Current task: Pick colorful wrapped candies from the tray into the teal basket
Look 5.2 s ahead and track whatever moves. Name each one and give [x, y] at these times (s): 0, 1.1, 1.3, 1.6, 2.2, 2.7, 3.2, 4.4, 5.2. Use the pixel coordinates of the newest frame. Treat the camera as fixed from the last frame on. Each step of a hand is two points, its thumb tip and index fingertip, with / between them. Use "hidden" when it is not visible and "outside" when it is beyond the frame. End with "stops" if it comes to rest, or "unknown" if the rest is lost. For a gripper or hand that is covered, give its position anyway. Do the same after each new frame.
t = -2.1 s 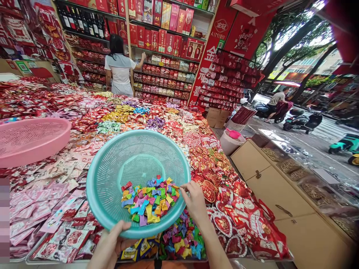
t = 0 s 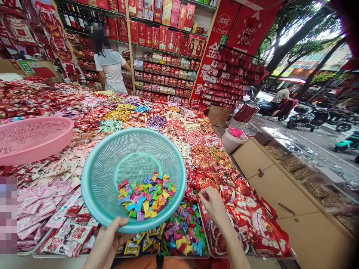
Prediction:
right hand: [199, 193]/[200, 198] [193, 205]/[191, 206] [191, 217]/[190, 216] [189, 218]/[188, 217] [189, 218]/[188, 217] [189, 216]/[188, 216] [189, 214]/[186, 215] [193, 197]/[192, 202] [197, 200]/[194, 201]

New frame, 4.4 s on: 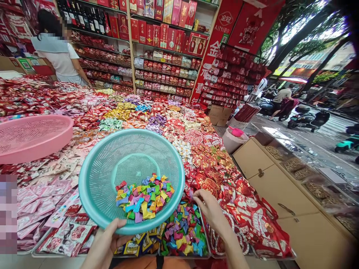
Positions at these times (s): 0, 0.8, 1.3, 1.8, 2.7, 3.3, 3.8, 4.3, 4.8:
right hand: [194, 197]/[193, 202] [197, 200]/[195, 201] [190, 211]/[188, 210] [190, 208]/[188, 209] [169, 187]/[167, 192] [202, 206]/[199, 207] [193, 213]/[191, 215] [195, 213]/[193, 217] [196, 209]/[195, 215]

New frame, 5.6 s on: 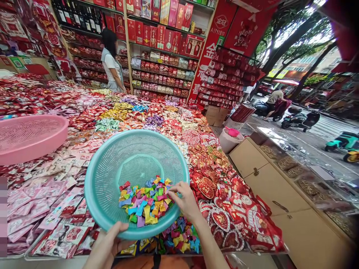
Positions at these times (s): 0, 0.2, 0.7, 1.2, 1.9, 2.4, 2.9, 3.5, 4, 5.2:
teal plastic basket: [137, 185] [135, 183] [133, 182] [133, 183] [133, 183] [134, 183] [137, 184] [128, 181] stops
red wrapped candy: hidden hidden hidden hidden hidden [183, 194] [164, 191] hidden hidden hidden
right hand: [170, 190]/[169, 193] [183, 191]/[182, 192] [197, 220]/[193, 218] [197, 220]/[192, 220] [198, 220]/[193, 220] [189, 195]/[187, 198] [166, 192]/[161, 188] [190, 214]/[188, 215] [190, 215]/[188, 214] [187, 209]/[183, 211]

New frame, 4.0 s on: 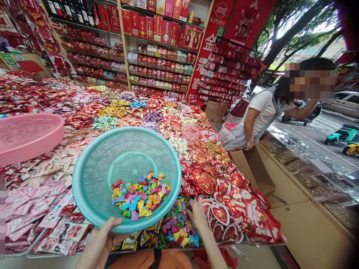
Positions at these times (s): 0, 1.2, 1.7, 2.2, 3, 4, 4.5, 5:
purple wrapped candy: hidden hidden [175, 186] [156, 187] hidden hidden hidden hidden
right hand: [190, 210]/[188, 209] [187, 205]/[183, 207] [179, 186]/[177, 189] [158, 188]/[157, 187] [183, 221]/[186, 223] [189, 219]/[188, 223] [176, 193]/[180, 200] [166, 195]/[168, 197]

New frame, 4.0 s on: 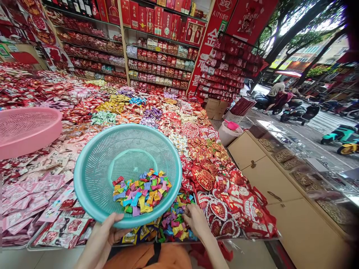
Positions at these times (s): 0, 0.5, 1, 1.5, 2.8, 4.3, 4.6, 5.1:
teal plastic basket: [128, 176] [132, 177] [131, 176] [113, 171] [113, 173] stops
left hand: [125, 214]/[122, 213] [124, 213]/[123, 215] [124, 213]/[122, 213] [115, 209]/[113, 207] [115, 214]/[111, 212] [116, 210]/[114, 211] [115, 212]/[114, 212] [114, 212]/[112, 213]
right hand: [187, 214]/[187, 218] [176, 189]/[179, 196] [166, 191]/[168, 193] [185, 208]/[184, 209] [180, 219]/[176, 216] [169, 223]/[169, 223] [164, 225]/[165, 223] [169, 225]/[165, 223]

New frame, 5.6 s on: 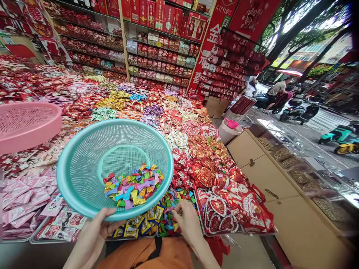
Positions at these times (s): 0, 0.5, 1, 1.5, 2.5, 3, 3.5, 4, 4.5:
teal plastic basket: [116, 170] [125, 171] [122, 170] [118, 169] [117, 171] [118, 170] [123, 171] [118, 171] [116, 171]
right hand: [176, 210]/[178, 215] [156, 194]/[160, 198] [172, 195]/[175, 197] [182, 212]/[173, 207] [181, 212]/[178, 207] [181, 211]/[179, 207] [166, 194]/[167, 191] [177, 192]/[177, 189] [175, 211]/[172, 210]

